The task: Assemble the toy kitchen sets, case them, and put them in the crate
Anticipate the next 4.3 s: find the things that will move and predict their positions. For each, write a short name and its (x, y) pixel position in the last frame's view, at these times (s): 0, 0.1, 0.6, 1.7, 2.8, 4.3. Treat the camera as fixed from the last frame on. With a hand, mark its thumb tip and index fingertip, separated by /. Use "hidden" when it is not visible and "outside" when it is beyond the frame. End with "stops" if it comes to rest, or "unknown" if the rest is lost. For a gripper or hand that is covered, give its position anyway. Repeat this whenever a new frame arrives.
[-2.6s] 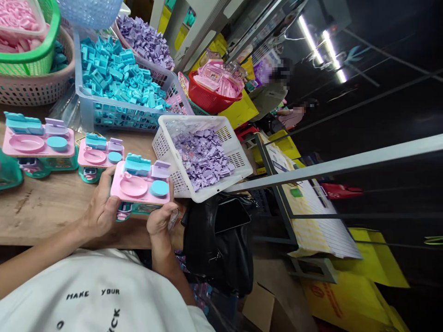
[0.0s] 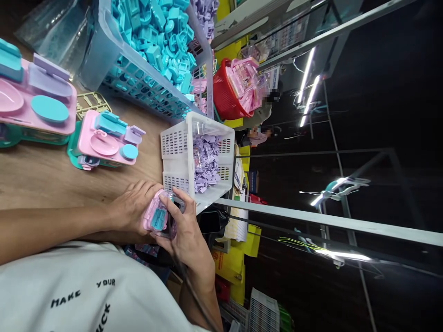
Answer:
pink and teal toy kitchen set: (157, 214) (157, 214) (158, 214) (158, 214) (148, 197) (152, 143)
pink and teal toy kitchen set: (106, 140) (106, 140) (106, 140) (106, 140) (106, 140) (127, 191)
clear plastic cover: (167, 216) (167, 216) (167, 218) (163, 216) (161, 205) (167, 141)
right hand: (154, 229)/(158, 196) (156, 229)/(156, 198) (153, 231)/(158, 202) (155, 234)/(150, 195) (142, 223)/(182, 192) (161, 195)/(158, 171)

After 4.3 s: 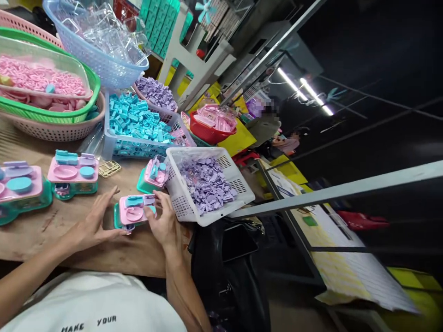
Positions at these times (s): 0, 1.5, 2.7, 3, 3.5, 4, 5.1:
pink and teal toy kitchen set: (135, 211) (117, 206) (134, 223) (150, 225) stops
clear plastic cover: hidden (156, 216) (146, 219) (142, 220) stops
left hand: (122, 228)/(118, 189) (117, 212)/(113, 193) (126, 246)/(136, 193) (147, 246)/(148, 204) (148, 242)/(147, 206) (147, 243)/(145, 203) (145, 242)/(146, 207)
right hand: (153, 204)/(153, 192) (163, 220)/(158, 205) unknown

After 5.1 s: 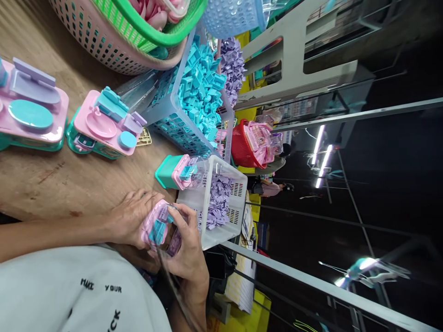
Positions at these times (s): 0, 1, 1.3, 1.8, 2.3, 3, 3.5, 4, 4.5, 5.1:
pink and teal toy kitchen set: (157, 226) (156, 226) (156, 227) (156, 226) (152, 205) (165, 146) stops
pink and teal toy kitchen set: (107, 125) (107, 125) (107, 125) (107, 125) (107, 125) (107, 125) (118, 147) (135, 198) (151, 211) (150, 215)
clear plastic cover: (167, 231) (164, 233) (163, 232) (164, 232) (158, 210) (178, 144) stops
clear plastic cover: hidden hidden hidden hidden hidden (218, 201) (148, 218) (147, 229) (183, 251) (158, 225)
left hand: (148, 238)/(164, 204) (146, 241)/(164, 206) (146, 243)/(163, 206) (146, 241)/(164, 205) (144, 224)/(160, 187) (161, 167)/(163, 133) (139, 156)/(133, 127) (125, 229)/(153, 165) (141, 231)/(155, 173) (148, 230)/(156, 182)

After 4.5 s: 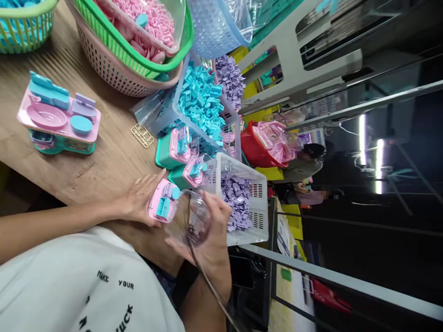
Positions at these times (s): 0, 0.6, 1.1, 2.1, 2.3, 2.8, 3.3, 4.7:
pink and teal toy kitchen set: (164, 201) (165, 206) (165, 207) (163, 210) (163, 205) (159, 175) stops
pink and teal toy kitchen set: (60, 117) (60, 117) (60, 117) (60, 117) (60, 117) (57, 109) (96, 141) (124, 192)
clear plastic cover: (190, 219) (169, 203) (166, 201) (164, 204) (168, 204) (168, 178) stops
clear plastic cover: hidden hidden hidden hidden hidden (229, 174) (234, 182) (152, 238)
left hand: (157, 221)/(166, 167) (162, 220)/(168, 176) (161, 218)/(168, 182) (158, 220)/(168, 187) (158, 219)/(169, 181) (123, 141)/(120, 104) (78, 112)/(87, 127) (125, 220)/(122, 161)
right hand: (168, 237)/(201, 196) (156, 217)/(173, 177) (154, 224)/(170, 181) (157, 224)/(161, 179) (152, 224)/(171, 180) (221, 177)/(233, 165) (224, 178)/(241, 177) (138, 257)/(161, 205)

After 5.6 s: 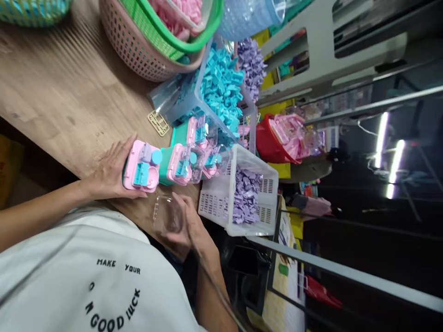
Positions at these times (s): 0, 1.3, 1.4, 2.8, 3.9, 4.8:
pink and teal toy kitchen set: (143, 167) (160, 184) (160, 183) (158, 181) (160, 183) (160, 184)
clear plastic cover: (168, 216) (153, 177) (153, 177) (154, 178) (153, 181) (152, 183)
left hand: (148, 195)/(138, 134) (150, 201)/(152, 155) (150, 201)/(153, 155) (151, 201)/(155, 159) (148, 200)/(152, 159) (146, 205)/(153, 160)
right hand: (164, 232)/(174, 192) (146, 196)/(148, 146) (145, 196)/(148, 145) (150, 198)/(146, 145) (146, 199)/(148, 148) (146, 203)/(144, 153)

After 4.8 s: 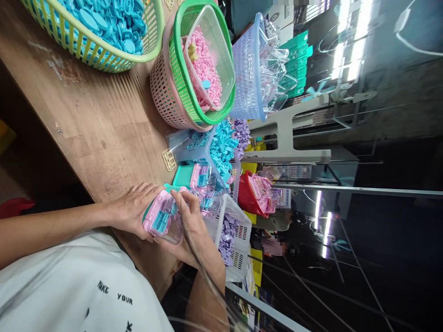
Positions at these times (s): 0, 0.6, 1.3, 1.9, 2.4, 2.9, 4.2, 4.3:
pink and teal toy kitchen set: (160, 214) (155, 214) (155, 211) (160, 214) (160, 216) (157, 223) stops
clear plastic cover: (168, 219) (168, 221) (168, 217) (173, 220) (172, 222) (173, 233) stops
left hand: (153, 237)/(167, 194) (164, 205)/(170, 197) (159, 203)/(169, 190) (153, 243)/(171, 190) (150, 241)/(172, 195) (144, 249)/(171, 202) (148, 251)/(167, 206) (147, 251)/(167, 206)
right hand: (155, 237)/(170, 192) (156, 237)/(172, 191) (152, 236)/(171, 187) (156, 236)/(180, 192) (153, 240)/(179, 197) (156, 246)/(179, 209) (157, 248)/(169, 214) (156, 247)/(168, 215)

